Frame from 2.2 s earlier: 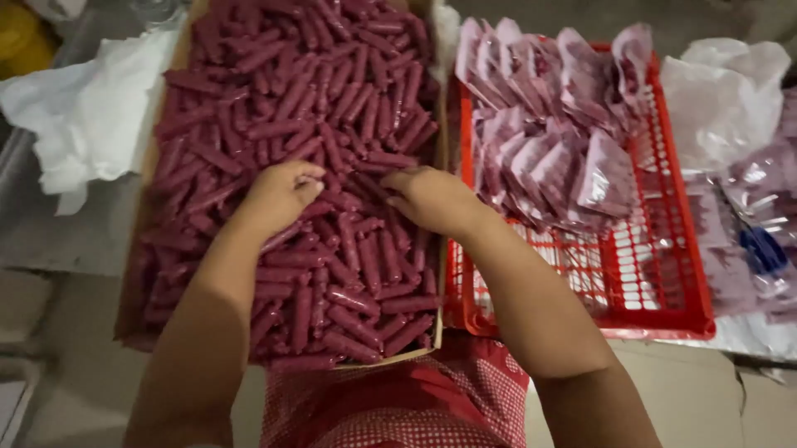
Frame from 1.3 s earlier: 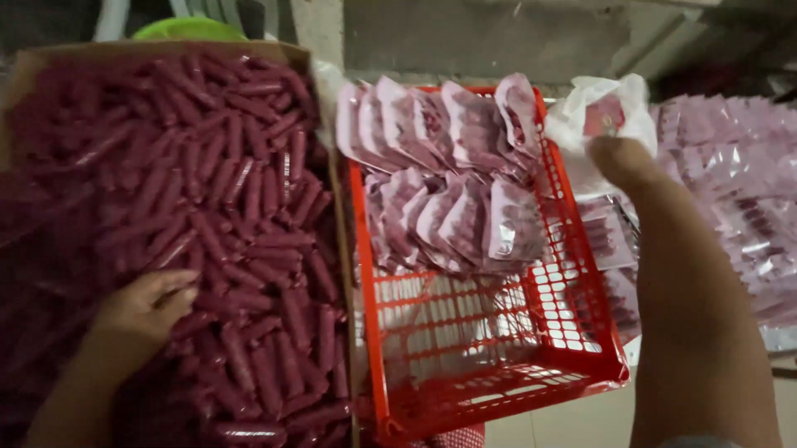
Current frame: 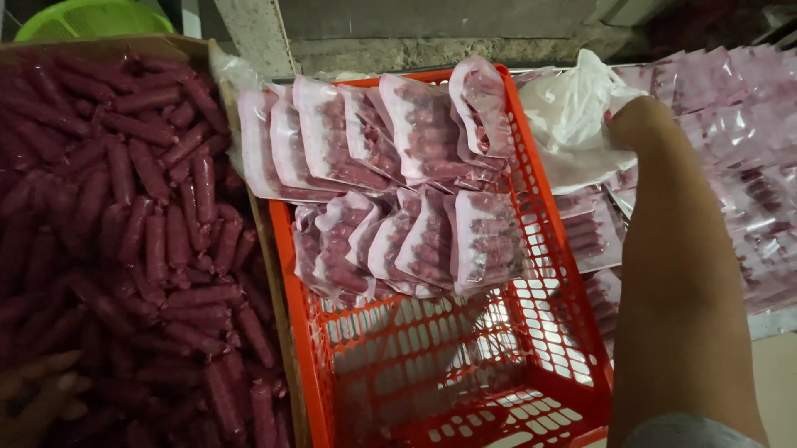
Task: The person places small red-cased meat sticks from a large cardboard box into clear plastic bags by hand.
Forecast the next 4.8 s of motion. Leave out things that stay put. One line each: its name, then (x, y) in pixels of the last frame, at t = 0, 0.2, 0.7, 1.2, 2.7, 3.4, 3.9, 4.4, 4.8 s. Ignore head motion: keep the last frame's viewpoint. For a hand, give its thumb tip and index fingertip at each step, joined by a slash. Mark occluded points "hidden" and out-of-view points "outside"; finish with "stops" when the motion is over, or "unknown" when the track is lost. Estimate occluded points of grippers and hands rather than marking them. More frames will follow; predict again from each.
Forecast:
white plastic carrier bag: (575, 122) (580, 126) (584, 122) (577, 118) (563, 107) (560, 106) (577, 113) (593, 128) (588, 134)
stack of empty pink printed bags: hidden hidden hidden hidden hidden hidden (621, 97) (672, 100) (714, 98)
left hand: (68, 377)/(75, 352) (68, 376)/(77, 350) (78, 371)/(85, 346) (80, 365)/(86, 342) (88, 354)/(92, 333) (86, 357)/(89, 334) (92, 352)/(96, 331) (101, 351)/(103, 329) (104, 345)/(106, 324)
right hand: (609, 120)/(627, 127) (620, 129)/(617, 116) (638, 135)/(629, 144) (618, 148)/(611, 155) (596, 140)/(590, 140) (579, 119)/(579, 118) (627, 106)/(634, 95) (666, 124)/(683, 104) (704, 127)/(727, 120)

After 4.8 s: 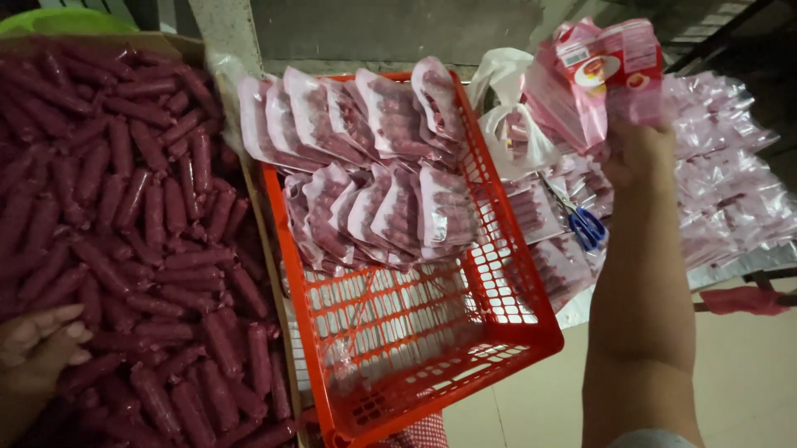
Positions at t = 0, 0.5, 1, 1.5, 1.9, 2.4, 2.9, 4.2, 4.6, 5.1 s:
stack of empty pink printed bags: (595, 85) (656, 87) (636, 109) hidden outside hidden hidden hidden hidden hidden
clear pink printed bag: hidden hidden hidden hidden hidden (138, 274) (114, 329) (124, 332) (153, 318) (142, 322)
left hand: (77, 326)/(78, 307) (79, 317)/(84, 297) (60, 316)/(65, 287) outside outside (29, 413)/(38, 369) (136, 373)/(120, 333) (127, 336)/(97, 298) (138, 296)/(135, 281) (165, 339)/(126, 294)
right hand: (600, 116)/(614, 109) (631, 136)/(650, 95) (625, 33)/outside (289, 164)/(280, 138) (240, 249)/(246, 248) (235, 220)/(193, 188) (115, 273)/(101, 265) (138, 293)/(83, 283) (138, 304)/(100, 286) (139, 289)/(104, 276)

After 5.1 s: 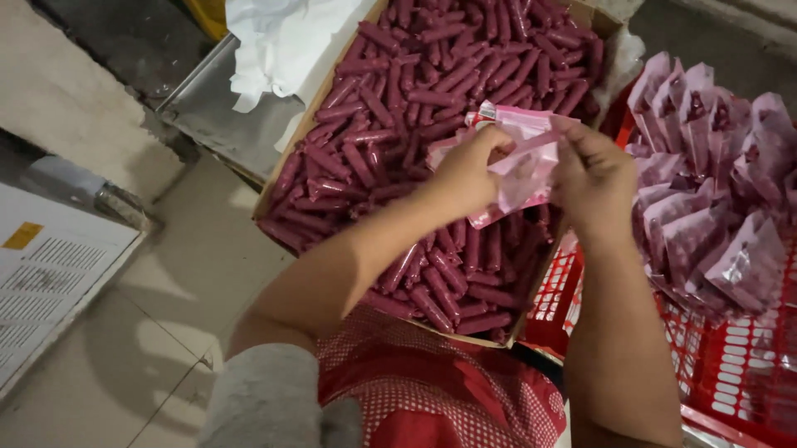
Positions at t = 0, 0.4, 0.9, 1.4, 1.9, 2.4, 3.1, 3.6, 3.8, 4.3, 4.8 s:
clear pink printed bag: (523, 168) (538, 164) (514, 179) (507, 178) (504, 182) (507, 204) (512, 195) (507, 190) (514, 194) (526, 198) (538, 190)
handful of red meat sticks: hidden hidden hidden (386, 147) (395, 120) (526, 161) (498, 162) (497, 161) (506, 173) (546, 159) (547, 177)
left hand: (517, 189)/(518, 148) (372, 156)/(370, 118) (393, 182)/(382, 124) (389, 169)/(394, 145) (405, 111)/(405, 85) (518, 162)/(535, 144) (496, 175)/(505, 148) (508, 189)/(512, 163) (519, 195)/(526, 161) (586, 133)/(587, 122) (573, 115)/(581, 102)
right hand: (555, 144)/(544, 124) (586, 130)/(576, 118) (552, 145)/(542, 135) (547, 151)/(537, 137) (539, 152)/(531, 143) (529, 157)/(522, 167) (544, 145)/(531, 143) (547, 143)/(531, 141) (542, 144)/(528, 141) (557, 140)/(549, 159) (565, 138)/(566, 165)

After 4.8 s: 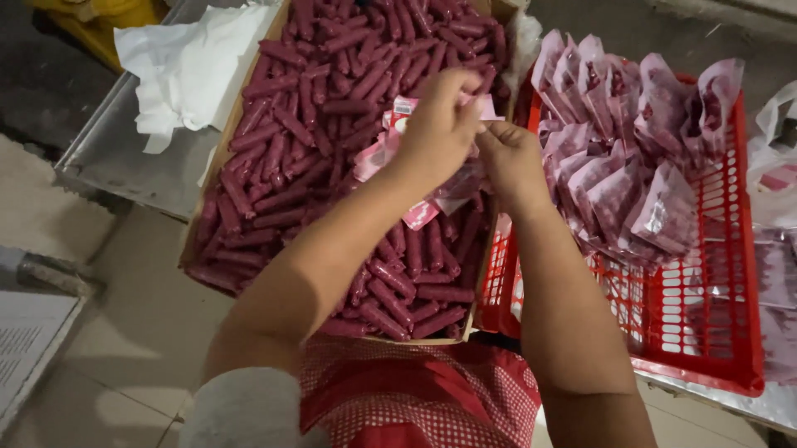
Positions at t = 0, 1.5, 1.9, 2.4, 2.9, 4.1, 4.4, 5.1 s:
clear pink printed bag: (461, 180) (476, 123) (487, 105) (472, 123) (481, 118) (586, 156) (571, 151) (570, 144)
handful of red meat sticks: (463, 168) (468, 131) (478, 120) (460, 136) (469, 132) (577, 168) (564, 163) (570, 152)
left hand: (474, 104)/(477, 90) (434, 123)/(458, 103) (437, 129)/(444, 111) (431, 122)/(439, 111) (443, 93)/(412, 47) (549, 127)/(560, 129) (570, 120)/(564, 118) (436, 129)/(426, 125)
right hand: (474, 126)/(481, 152) (481, 122)/(465, 108) (532, 95)/(474, 82) (469, 125)/(456, 108) (494, 110)/(475, 104) (631, 152)/(624, 145) (577, 170)/(576, 165) (501, 135)/(496, 126)

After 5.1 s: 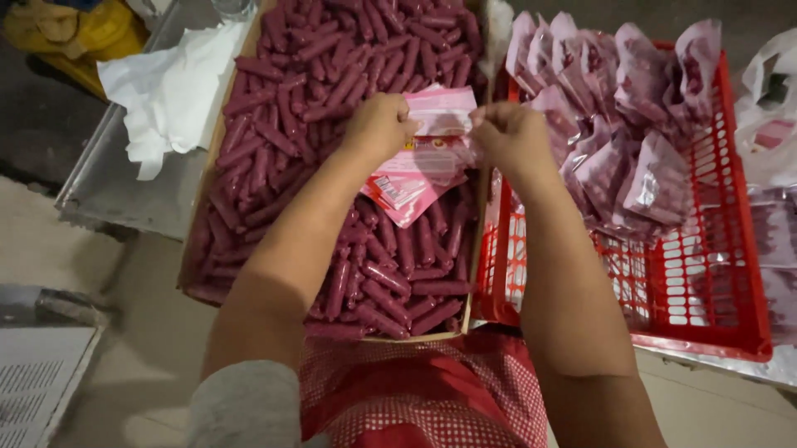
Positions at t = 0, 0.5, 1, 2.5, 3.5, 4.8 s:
clear pink printed bag: (438, 115) (410, 90) (391, 218) (432, 167) (428, 177) (431, 166)
handful of red meat sticks: hidden hidden hidden hidden (248, 147) (242, 96)
left hand: (415, 128)/(405, 125) (386, 118)/(382, 94) (374, 144)/(372, 156) (254, 135)/(246, 101) (261, 163)/(247, 137) (249, 122)/(231, 76)
right hand: (478, 127)/(473, 119) (482, 96)/(420, 139) (410, 172)/(379, 180) (454, 118)/(449, 108) (446, 138)/(439, 123) (455, 123)/(449, 112)

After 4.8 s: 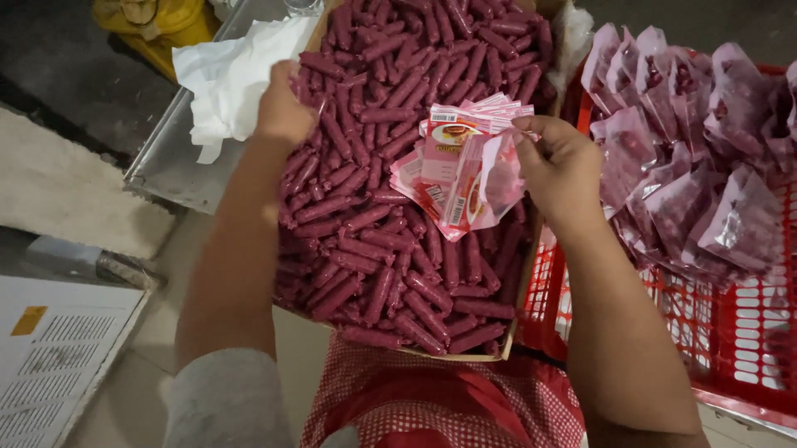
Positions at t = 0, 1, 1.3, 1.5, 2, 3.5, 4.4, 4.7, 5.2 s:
clear pink printed bag: (488, 178) (476, 178) (466, 186) (470, 185) (483, 185) (447, 136) (452, 152) stops
handful of red meat sticks: (305, 90) (450, 213) (442, 198) (454, 185) (475, 178) (440, 164) (429, 169) (421, 170) (441, 177)
left hand: (309, 117)/(297, 69) (467, 196)/(479, 187) (467, 180)/(476, 162) (466, 190)/(476, 152) (483, 178)/(492, 156) (422, 187)/(423, 155) (409, 169)/(405, 147) (396, 158)/(387, 134) (430, 173)/(428, 152)
right hand: (522, 137)/(517, 125) (498, 143)/(494, 128) (483, 146)/(479, 136) (489, 139)/(485, 130) (497, 138)/(488, 135) (478, 151)/(469, 155) (468, 178)/(468, 156) (469, 177)/(466, 164) (498, 136)/(462, 150)

